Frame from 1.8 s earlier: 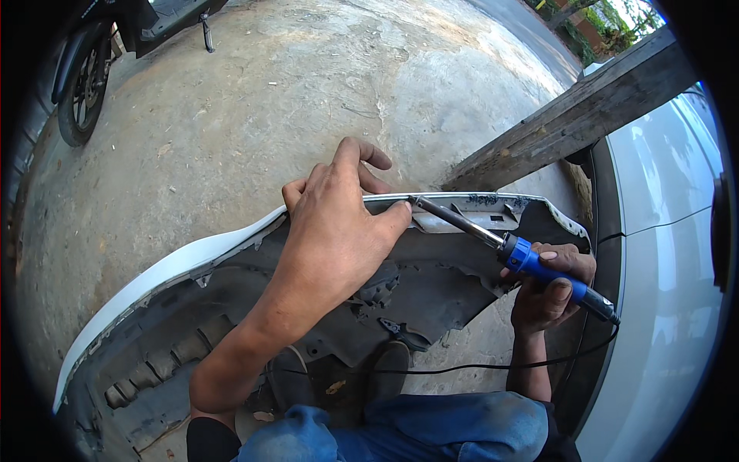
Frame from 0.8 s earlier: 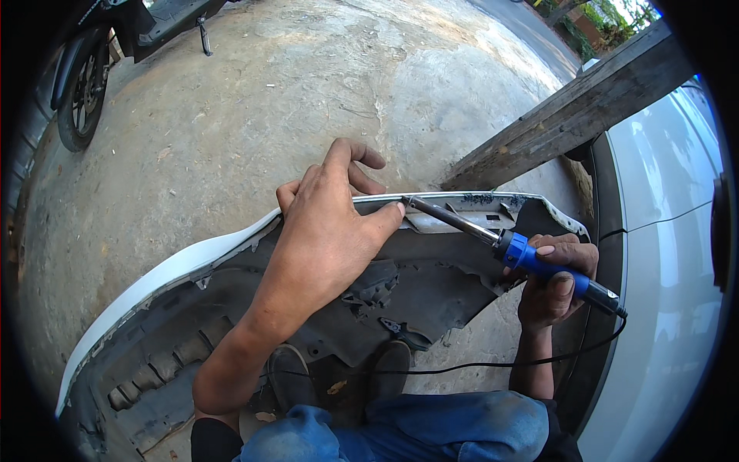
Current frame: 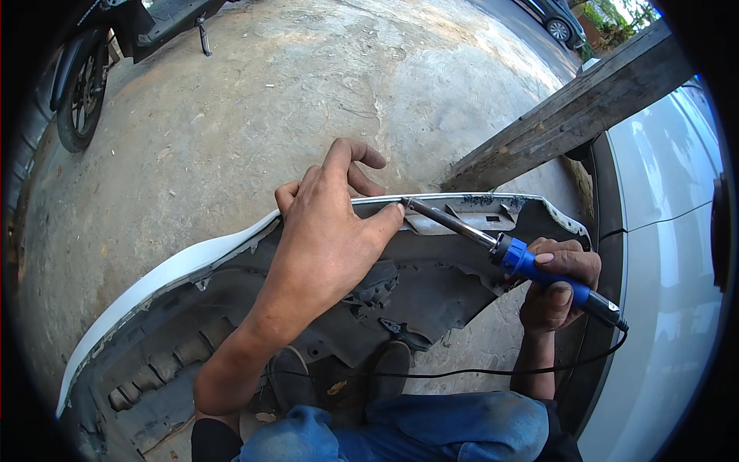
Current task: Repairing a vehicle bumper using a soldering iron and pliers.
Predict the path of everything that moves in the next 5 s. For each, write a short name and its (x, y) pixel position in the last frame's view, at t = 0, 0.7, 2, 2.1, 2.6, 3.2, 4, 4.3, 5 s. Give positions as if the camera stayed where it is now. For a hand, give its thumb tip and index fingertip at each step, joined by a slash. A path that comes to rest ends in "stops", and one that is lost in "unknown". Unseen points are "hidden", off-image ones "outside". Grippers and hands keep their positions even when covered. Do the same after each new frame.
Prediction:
blue soldering iron: (515, 256) (515, 255) (548, 248) (537, 243) (549, 215) (538, 209) (528, 210) stops
right hand: (564, 297)/(538, 253) (566, 293)/(540, 250) (596, 308)/(591, 245) (592, 295)/(595, 234) (612, 223)/(605, 208) (610, 199)/(590, 186) (595, 204)/(588, 187) (595, 207)/(587, 188) (599, 197)/(579, 186)

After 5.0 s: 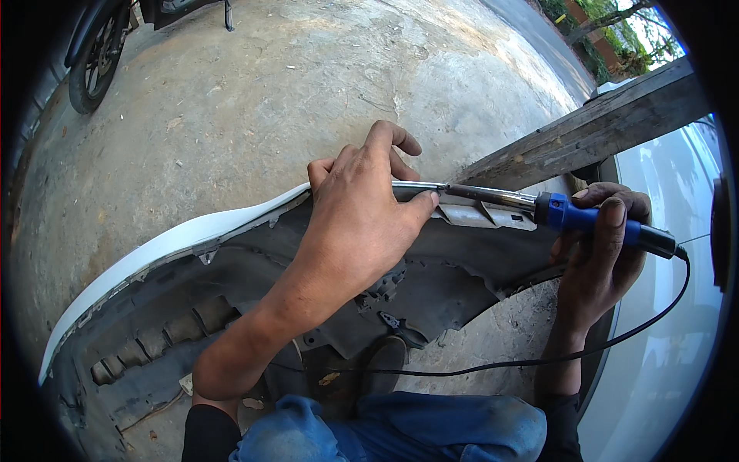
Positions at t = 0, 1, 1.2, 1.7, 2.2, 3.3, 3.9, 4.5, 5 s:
blue soldering iron: (557, 213) (554, 218) (553, 219) (552, 221) (569, 246) (544, 238) (545, 241) (554, 245) (555, 243)
right hand: (622, 208)/(602, 197) (610, 215)/(606, 211) (613, 219)/(604, 216) (609, 220)/(602, 216) (625, 266)/(617, 249) (591, 256)/(597, 246) (593, 261)/(596, 251) (604, 271)/(604, 250) (606, 271)/(602, 248)

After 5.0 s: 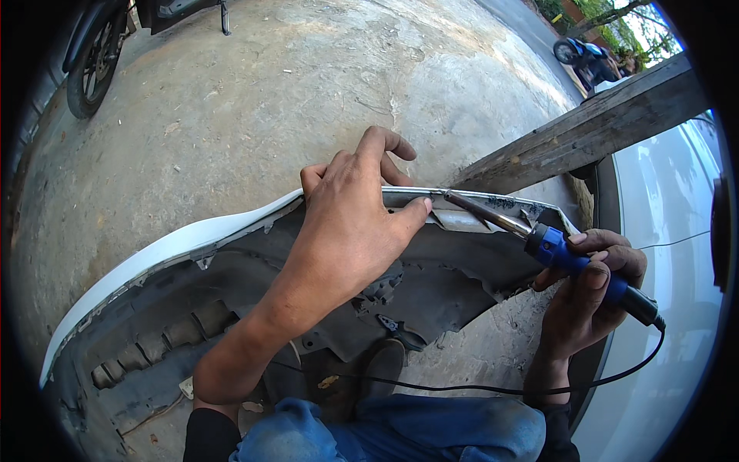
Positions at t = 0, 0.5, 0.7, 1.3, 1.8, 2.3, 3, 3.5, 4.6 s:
right hand: (600, 273)/(597, 250) (601, 261)/(598, 241) (600, 261)/(600, 240) (585, 267)/(595, 245) (606, 270)/(609, 252) (599, 257)/(599, 237) (575, 254)/(600, 246) (587, 258)/(593, 242) (595, 273)/(597, 248)

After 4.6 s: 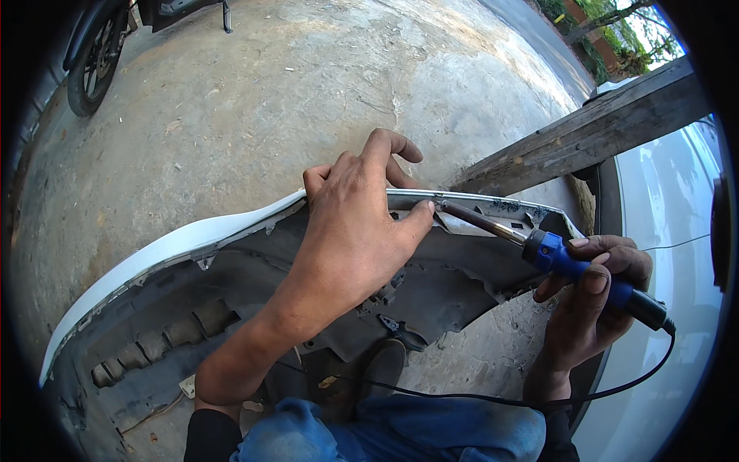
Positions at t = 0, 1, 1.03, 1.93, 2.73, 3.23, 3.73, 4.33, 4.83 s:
left hand: (424, 210)/(409, 160) (420, 208)/(407, 160) (420, 209)/(407, 161) (419, 208)/(408, 162) (419, 208)/(407, 162) (420, 206)/(407, 162) (421, 205)/(417, 186) stops
right hand: (600, 278)/(602, 251) (594, 276)/(599, 251) (595, 275)/(599, 250) (595, 276)/(597, 253) (596, 275)/(599, 255) (584, 273)/(597, 251) (591, 281)/(598, 257) (592, 280)/(599, 255) (587, 272)/(599, 252)

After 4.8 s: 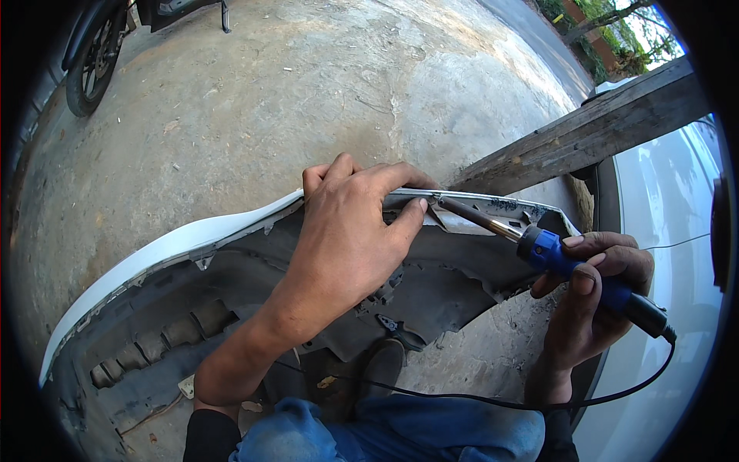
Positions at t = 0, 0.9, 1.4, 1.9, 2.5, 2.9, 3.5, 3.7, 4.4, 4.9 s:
blue soldering iron: (542, 249) (542, 250) (543, 250) (541, 250) (540, 251) (540, 251) (540, 251) (540, 251) (539, 254) (541, 272)
right hand: (588, 272)/(599, 253) (583, 273)/(597, 253) (570, 273)/(600, 255) (580, 274)/(598, 253) (579, 273)/(594, 257) (577, 275)/(594, 258) (580, 276)/(596, 258) (564, 270)/(596, 257) (562, 277)/(596, 264) (571, 302)/(584, 286)

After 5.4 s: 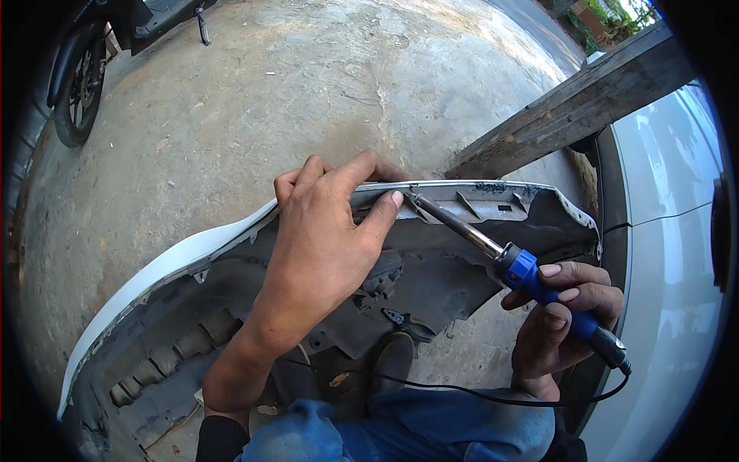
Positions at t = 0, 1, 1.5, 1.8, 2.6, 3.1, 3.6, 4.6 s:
blue soldering iron: (520, 269) (521, 269) (524, 267) (522, 265) (507, 279) (513, 282) (512, 277) (525, 274)
left hand: (398, 205)/(392, 180) (398, 206)/(392, 179) (398, 203)/(394, 181) (400, 205)/(394, 180) (394, 232)/(395, 190) (382, 218)/(391, 175) (375, 219)/(386, 176) (350, 210)/(404, 239)
right hand: (550, 320)/(569, 292) (548, 316)/(571, 293) (560, 318)/(576, 291) (557, 314)/(574, 288) (501, 331)/(550, 312) (514, 330)/(557, 313) (520, 341)/(559, 308) (552, 331)/(575, 295)

